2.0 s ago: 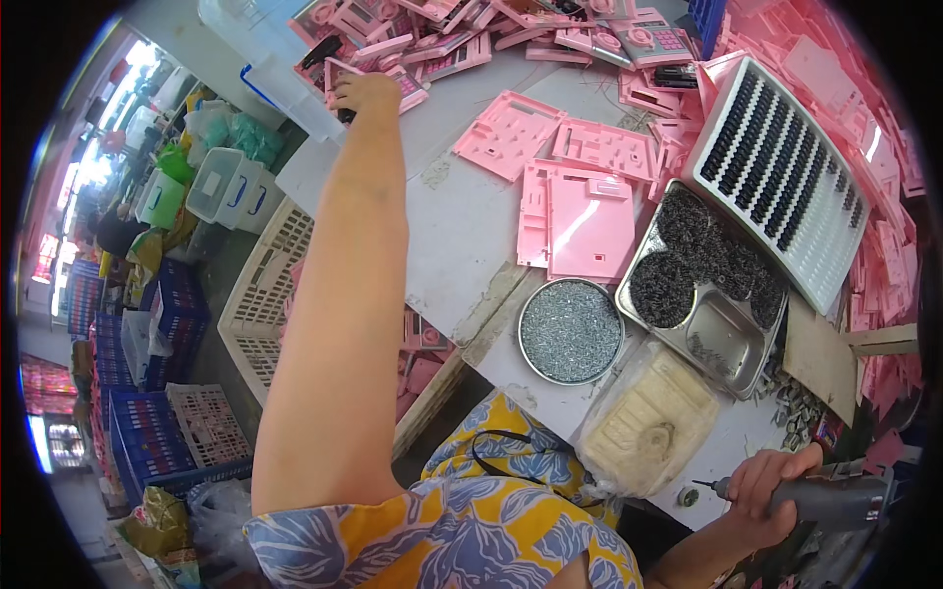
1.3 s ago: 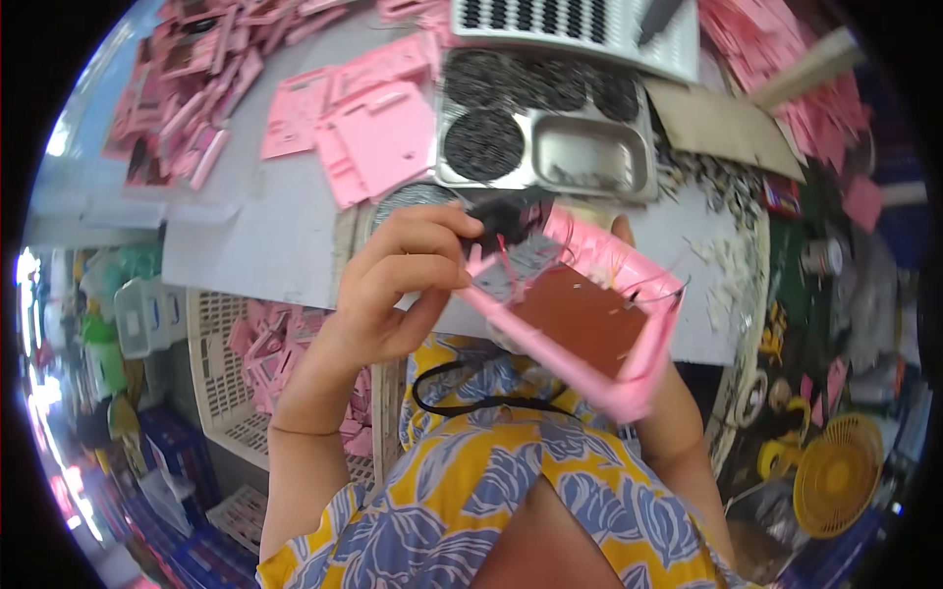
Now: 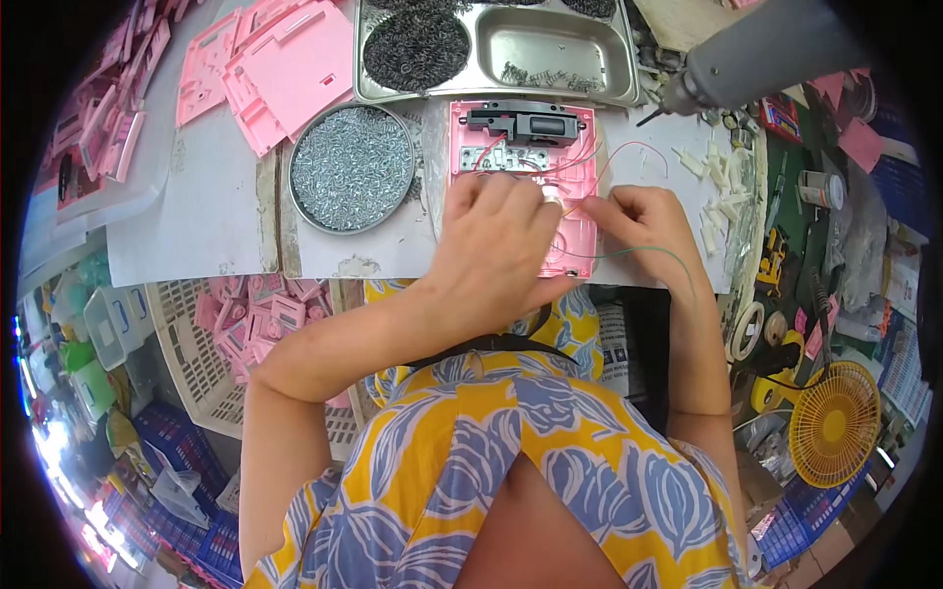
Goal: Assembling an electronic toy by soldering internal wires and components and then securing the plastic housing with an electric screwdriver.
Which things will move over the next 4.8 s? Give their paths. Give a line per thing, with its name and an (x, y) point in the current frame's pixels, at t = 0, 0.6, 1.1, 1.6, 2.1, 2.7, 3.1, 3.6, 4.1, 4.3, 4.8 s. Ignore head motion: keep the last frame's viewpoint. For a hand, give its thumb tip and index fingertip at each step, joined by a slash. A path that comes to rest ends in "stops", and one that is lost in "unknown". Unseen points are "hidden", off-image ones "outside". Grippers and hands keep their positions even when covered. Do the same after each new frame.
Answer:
small round black speaker: hidden hidden hidden hidden hidden hidden hidden hidden (685, 143) (553, 241) (544, 240)
left hand: (559, 284)/(557, 224) (551, 284)/(552, 217) (568, 267)/(561, 209) (547, 303)/(569, 282) (475, 274)/(472, 266) (455, 312)/(456, 287) (465, 292)/(469, 274) (465, 298)/(468, 282) (460, 287)/(469, 269) stops
right hand: (591, 203)/(617, 233) (590, 205)/(591, 161) (586, 213)/(588, 166) (622, 324)/(597, 309) (542, 294)/(535, 262) (472, 286)/(480, 270) outside unknown

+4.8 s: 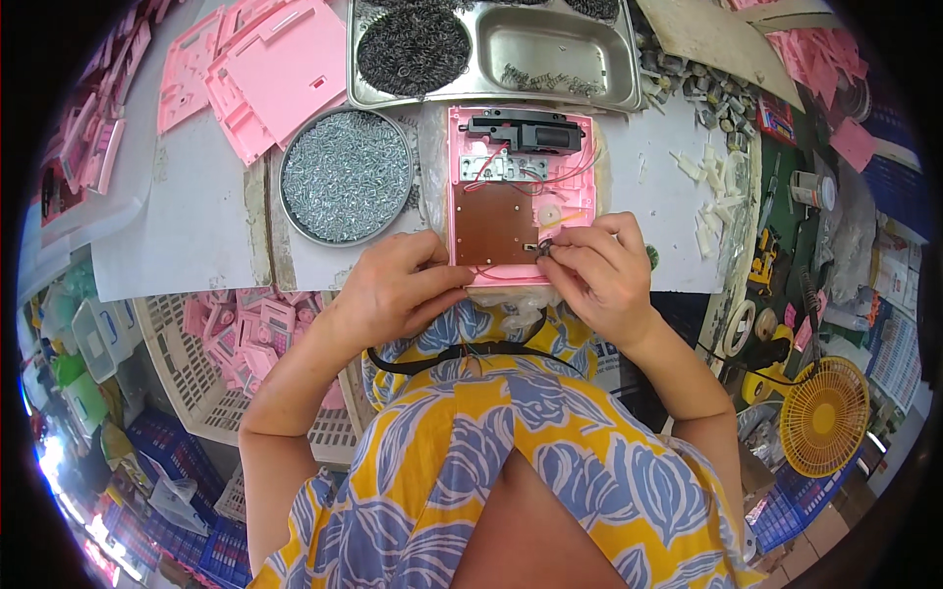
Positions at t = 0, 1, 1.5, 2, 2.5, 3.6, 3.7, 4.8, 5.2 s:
white plastic latch pin: hidden (708, 170) (645, 193) (697, 214) (662, 215) (566, 216) (563, 216) hidden (565, 211)
small metal spring: hidden hidden (593, 169) (671, 188) (624, 201) hidden hidden hidden hidden
small silver motor: hidden hidden hidden hidden hidden hidden hidden (682, 225) (720, 256)
left hand: (457, 295)/(467, 277) (553, 65)/(540, 54) (573, 162)/(578, 163) (571, 229)/(555, 214) (551, 226)/(538, 220) (529, 263)/(543, 236) (527, 263)/(544, 231) (679, 205)/(698, 199) (737, 63)/(743, 57)
right hand: (550, 264)/(560, 256) (698, 175)/(706, 161) (630, 210)/(645, 175) (683, 236)/(675, 191) (652, 232)/(654, 195) (571, 231)/(573, 207) (566, 232)/(566, 206) (688, 227)/(679, 197) (724, 276)/(722, 228)

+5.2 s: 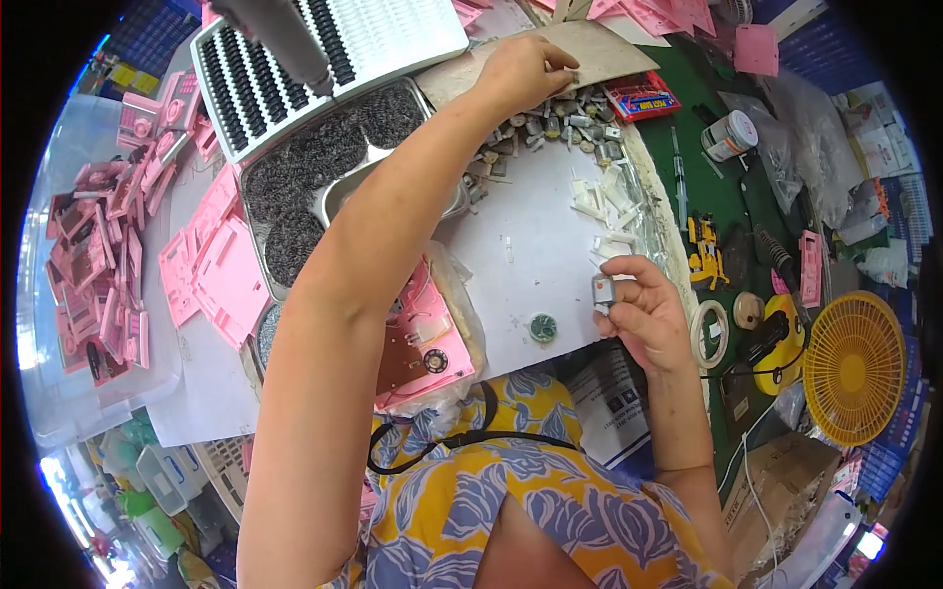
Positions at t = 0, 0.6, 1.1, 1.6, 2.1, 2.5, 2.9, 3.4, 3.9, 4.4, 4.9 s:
small silver motor: (603, 292) (556, 322) (545, 319) (466, 366) (456, 382) (452, 401) (442, 386) (483, 349) (469, 342) (433, 288) (413, 307)
left hand: (562, 75)/(569, 63) (523, 239)/(530, 218) (449, 383)/(449, 359) (456, 385)/(437, 337) (448, 388)/(435, 376) (440, 402)/(433, 391) (437, 391)/(429, 383) (423, 302)/(411, 294) (388, 340)/(384, 330) (371, 328)/(362, 322) (374, 311)/(368, 301)
right hand: (610, 311)/(598, 262) (562, 336)/(551, 311) (544, 346)/(537, 306) (477, 385)/(466, 345) (470, 401)/(462, 359) (474, 410)/(453, 386) (476, 397)/(445, 385) (505, 354)/(487, 345) (484, 347)/(464, 330) (446, 296)/(434, 277) (410, 311)/(407, 300)

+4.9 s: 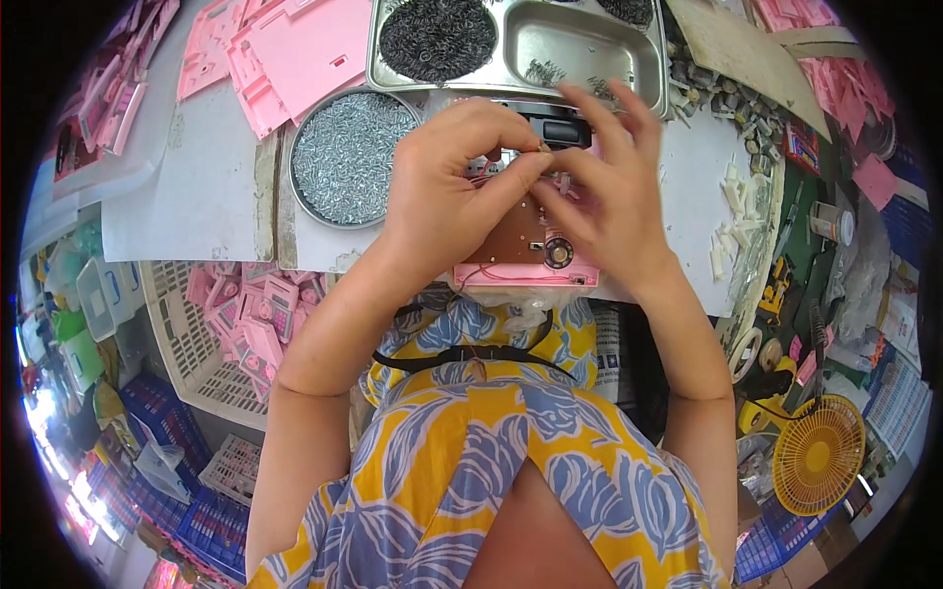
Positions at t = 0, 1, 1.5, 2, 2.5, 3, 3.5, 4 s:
small silver motor: (561, 181) (575, 174) (596, 175) stops
black-handled soldering iron: hidden hidden hidden (804, 341) (794, 400) (671, 286) (666, 284) (663, 291)
left hand: (527, 161)/(532, 146) (491, 208)/(493, 193) (570, 207)/(573, 201) (560, 191)/(564, 186) (574, 183)/(574, 171) (570, 186)/(571, 174) (570, 187)/(576, 176) (574, 188)/(578, 178)
right hand: (547, 183)/(555, 170) (580, 198)/(587, 186) (598, 230)/(605, 219) (808, 350)/(807, 353) (803, 407)/(803, 393) (651, 283)/(671, 265) (643, 280)/(664, 263) (639, 286)/(664, 273)

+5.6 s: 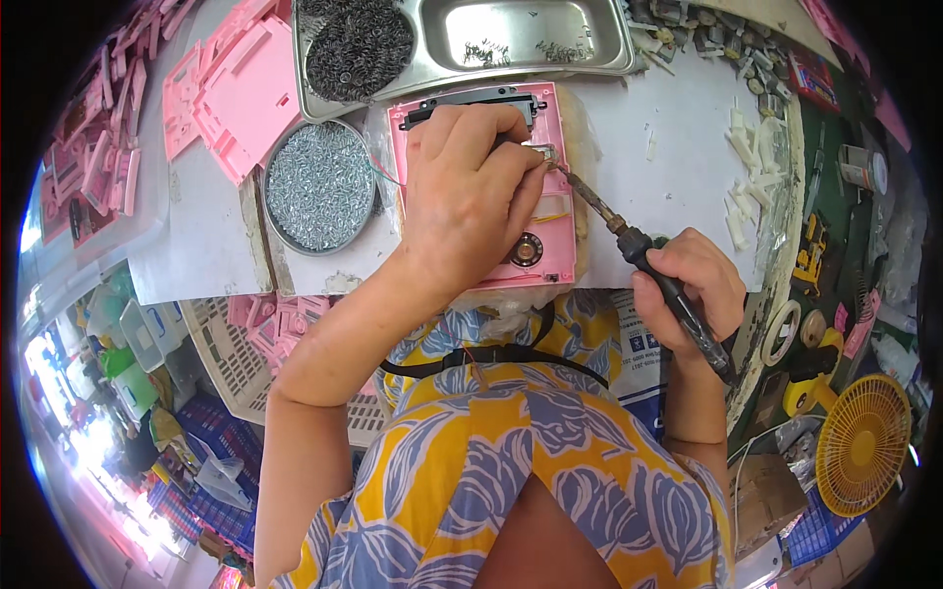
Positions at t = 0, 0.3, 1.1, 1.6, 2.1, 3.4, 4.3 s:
black-handled soldering iron: (657, 274) (655, 272) (673, 266) (669, 262) (658, 267) (670, 272) (659, 253)
right hand: (633, 269)/(655, 251) (630, 267)/(651, 248) (650, 265)/(676, 246) (645, 261)/(670, 241) (635, 270)/(657, 248) (647, 272)/(671, 252) (632, 252)/(655, 232)

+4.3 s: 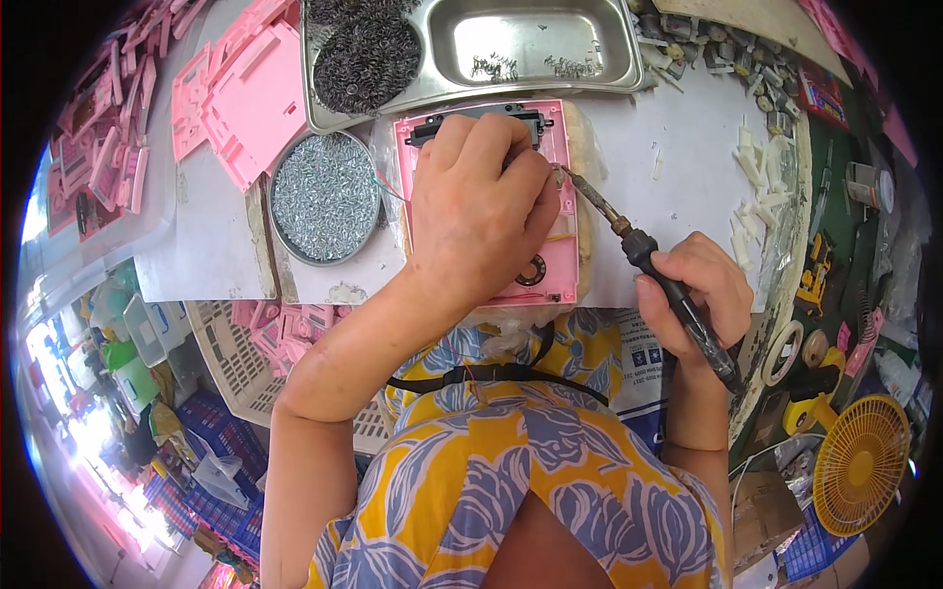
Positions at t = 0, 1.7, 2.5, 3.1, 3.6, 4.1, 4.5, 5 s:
right hand: (635, 273)/(658, 254) (646, 275)/(671, 257) (639, 291)/(662, 271) (640, 293)/(661, 272) (637, 292)/(660, 271) stops

